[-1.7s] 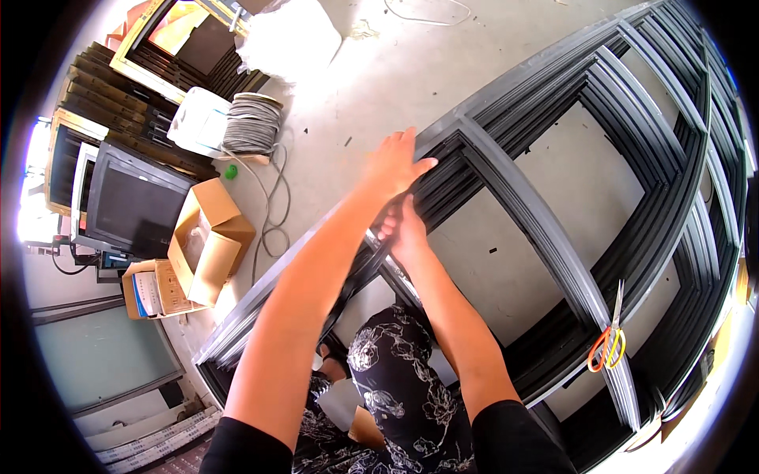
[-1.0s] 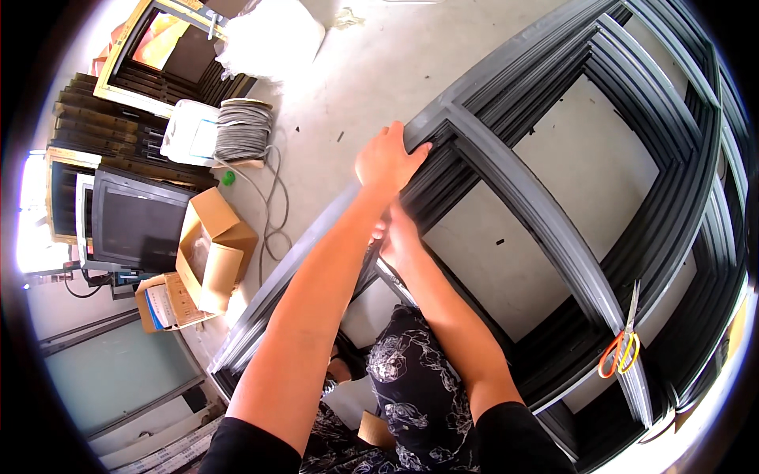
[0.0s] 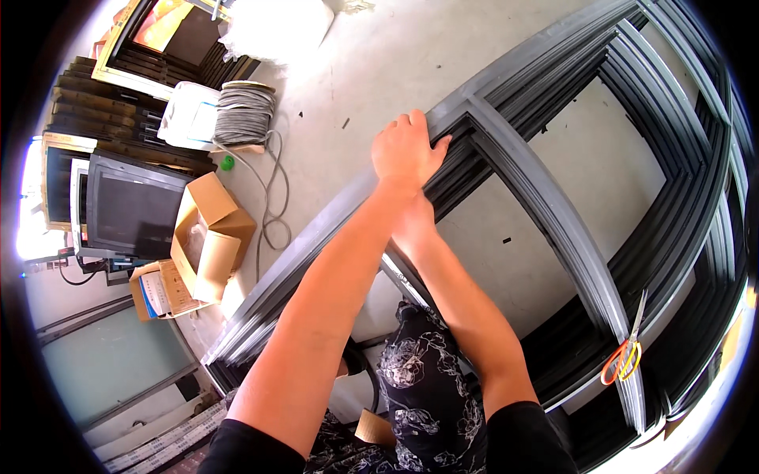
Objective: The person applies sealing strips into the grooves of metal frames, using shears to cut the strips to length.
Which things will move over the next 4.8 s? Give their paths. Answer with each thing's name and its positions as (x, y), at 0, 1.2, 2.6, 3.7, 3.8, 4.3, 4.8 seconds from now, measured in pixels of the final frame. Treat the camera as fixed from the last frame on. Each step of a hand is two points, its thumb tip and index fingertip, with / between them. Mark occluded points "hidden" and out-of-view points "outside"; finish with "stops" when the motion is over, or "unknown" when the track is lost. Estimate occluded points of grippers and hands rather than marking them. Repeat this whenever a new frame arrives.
black rubber sealing strip: (434, 166) (354, 294) (308, 291) (320, 281) (320, 280) (305, 298) (308, 325)
left hand: (444, 140)/(416, 133) (322, 338)/(317, 335) (309, 318)/(304, 322) (300, 306)/(296, 306) (300, 305)/(297, 305) (305, 310)/(301, 311) (311, 353)/(303, 345)
right hand: (403, 179)/(391, 176) (388, 224)/(397, 245) (355, 244)/(342, 222) (410, 202)/(400, 182) (431, 181)/(418, 160) (323, 287)/(307, 270) (320, 295)/(305, 283)

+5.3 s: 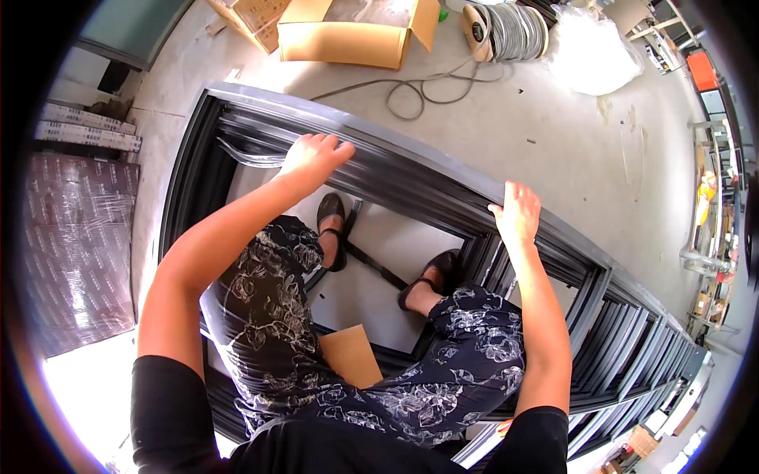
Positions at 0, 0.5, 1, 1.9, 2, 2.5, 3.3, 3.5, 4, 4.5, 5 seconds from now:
black rubber sealing strip: (409, 173) (394, 168) (380, 155) (380, 161) (379, 163) (378, 163) (396, 159) (400, 162) (405, 168) (331, 150) (291, 137)
left hand: (336, 163)/(339, 155) (337, 163)/(342, 157) (345, 162)/(349, 155) (346, 161)/(335, 156) (351, 159)/(335, 157) (358, 158)/(341, 161) (349, 148)/(331, 151) (351, 147)/(332, 150) (365, 165)/(356, 154) (273, 149)/(276, 141) (259, 126)/(250, 123)
right hand: (491, 206)/(507, 186) (454, 197)/(473, 180) (411, 169)/(426, 156) (429, 165)/(428, 142) (430, 166)/(427, 142) (411, 172)/(421, 152) (458, 188)/(469, 166) (537, 227)/(549, 210) (462, 196)/(481, 175) (423, 177)/(438, 159) (358, 159)/(366, 137)

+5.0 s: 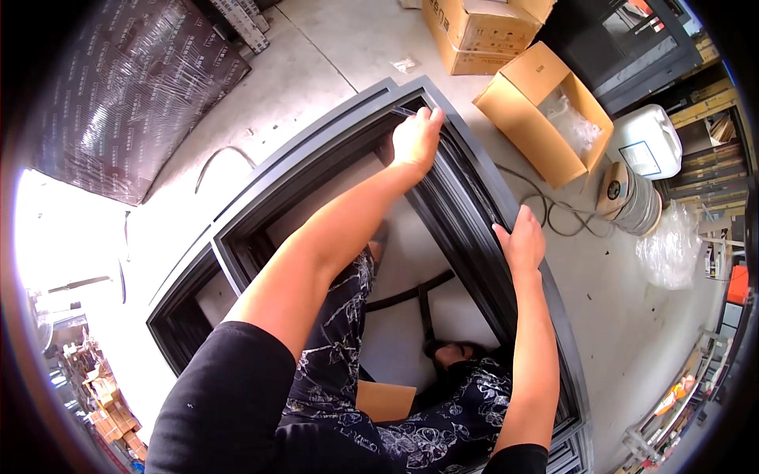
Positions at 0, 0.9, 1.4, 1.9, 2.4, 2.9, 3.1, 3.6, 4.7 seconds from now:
orange and yellow handled shears: outside outside outside outside outside (468, 468) hidden hidden (571, 313)
black rubber sealing strip: (465, 169) (461, 171) (466, 162) (466, 147) (443, 121) (408, 91) (446, 150) (435, 148) (523, 173)
left hand: (440, 134)/(436, 125) (430, 112)/(427, 121) (422, 102)/(423, 110) (410, 81)/(410, 91) (398, 62)/(399, 72) (362, 51)/(376, 55) (390, 102)/(402, 109) (407, 111)/(413, 113) (522, 164)/(516, 176)
right hand: (501, 227)/(524, 218) (501, 220)/(523, 210) (505, 221)/(522, 195) (528, 211)/(535, 199) (571, 329)/(582, 322) (471, 468)/(471, 466) (470, 469)/(467, 468) (510, 461)/(507, 459) (541, 307)/(552, 286)

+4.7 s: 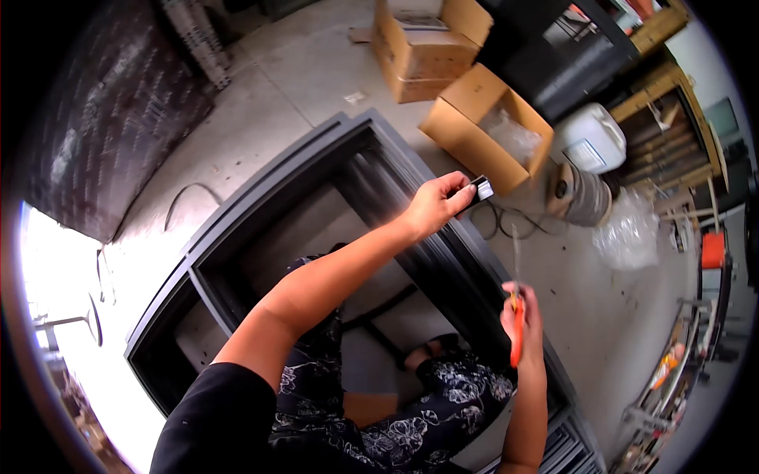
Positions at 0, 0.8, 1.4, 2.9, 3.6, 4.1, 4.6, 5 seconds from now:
orange and yellow handled shears: (516, 303) (505, 274) (502, 277) (510, 291) stops
black rubber sealing strip: (473, 197) (484, 219) (389, 173) (399, 179) (392, 171) (380, 155) (375, 154) (381, 163)
left hand: (471, 190)/(468, 200) (487, 217)/(489, 219) (378, 132)/(379, 130) (385, 158)/(383, 156) (378, 154)/(382, 157) (373, 154)/(379, 153) (371, 156)/(374, 155) (371, 166)/(375, 163)
right hand: (501, 306)/(509, 288) (485, 273)/(498, 262) (498, 286)/(518, 274) (419, 198)/(436, 175) (404, 177)/(419, 172) (381, 147)/(398, 142) (376, 144)/(394, 139) (382, 161)/(397, 151)

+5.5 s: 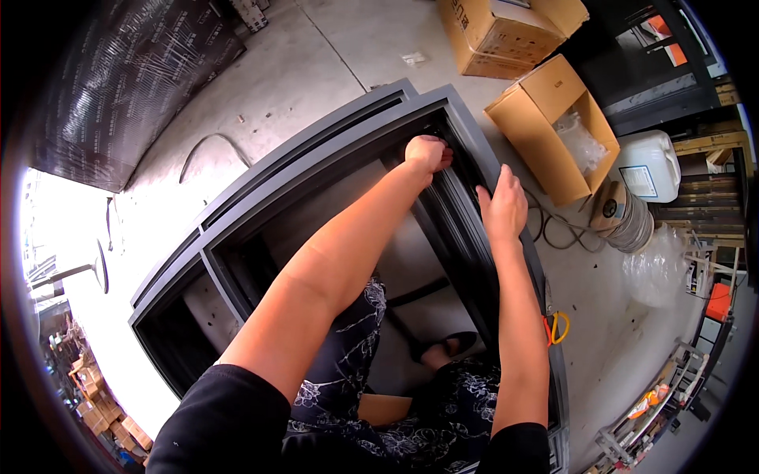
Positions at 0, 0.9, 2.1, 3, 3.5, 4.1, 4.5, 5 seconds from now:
black rubber sealing strip: (463, 166) (462, 198) (464, 216) (451, 169) (464, 196) (469, 206) (451, 179) (459, 208)
left hand: (441, 145)/(446, 142) (493, 186)/(522, 177) (505, 187)/(529, 181) (472, 126)/(496, 116) (467, 117)/(484, 106) (466, 115)/(489, 111) (465, 125)/(486, 110) (507, 221)/(536, 187)
right hand: (481, 191)/(508, 168) (501, 211)/(526, 185) (512, 233)/(542, 210) (502, 200)/(525, 192) (511, 224)/(532, 206) (521, 237)/(538, 215) (509, 205)/(529, 209) (455, 387)/(459, 374)

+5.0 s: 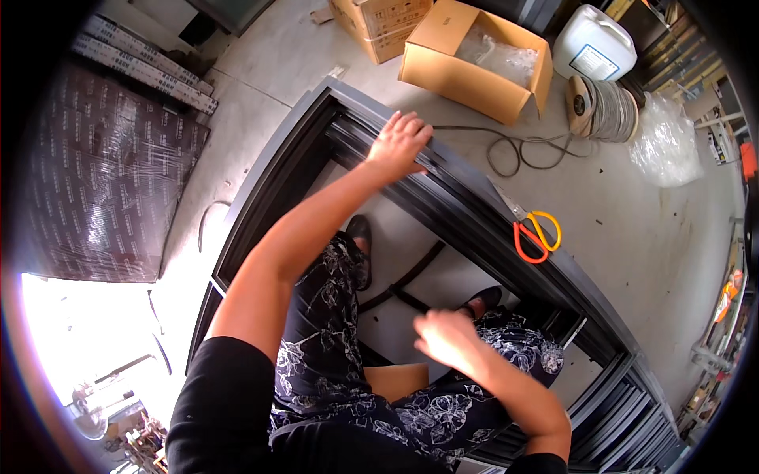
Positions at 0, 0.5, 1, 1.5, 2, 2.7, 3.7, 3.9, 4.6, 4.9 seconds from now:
orange and yellow handled shears: (529, 226) (529, 226) (526, 221) (584, 240) (589, 256) (533, 234) (507, 227) (490, 209) (522, 200) (569, 215)
left hand: (424, 169)/(431, 128) (471, 198)/(475, 160) (492, 213)/(492, 169) (500, 210)/(505, 177) (519, 229)/(520, 203) (395, 143)/(408, 116) (374, 100)/(382, 85) (377, 111)/(395, 81) (397, 112)/(419, 88) (404, 92)/(413, 79)
right hand: (423, 337)/(424, 323) (446, 312)/(453, 302) (541, 237)/(545, 230) (592, 242)/(597, 236) (599, 254)/(602, 250) (533, 243)/(542, 230) (506, 228)/(515, 209) (501, 222)/(513, 203) (543, 234)/(554, 214) (582, 257)/(595, 244)

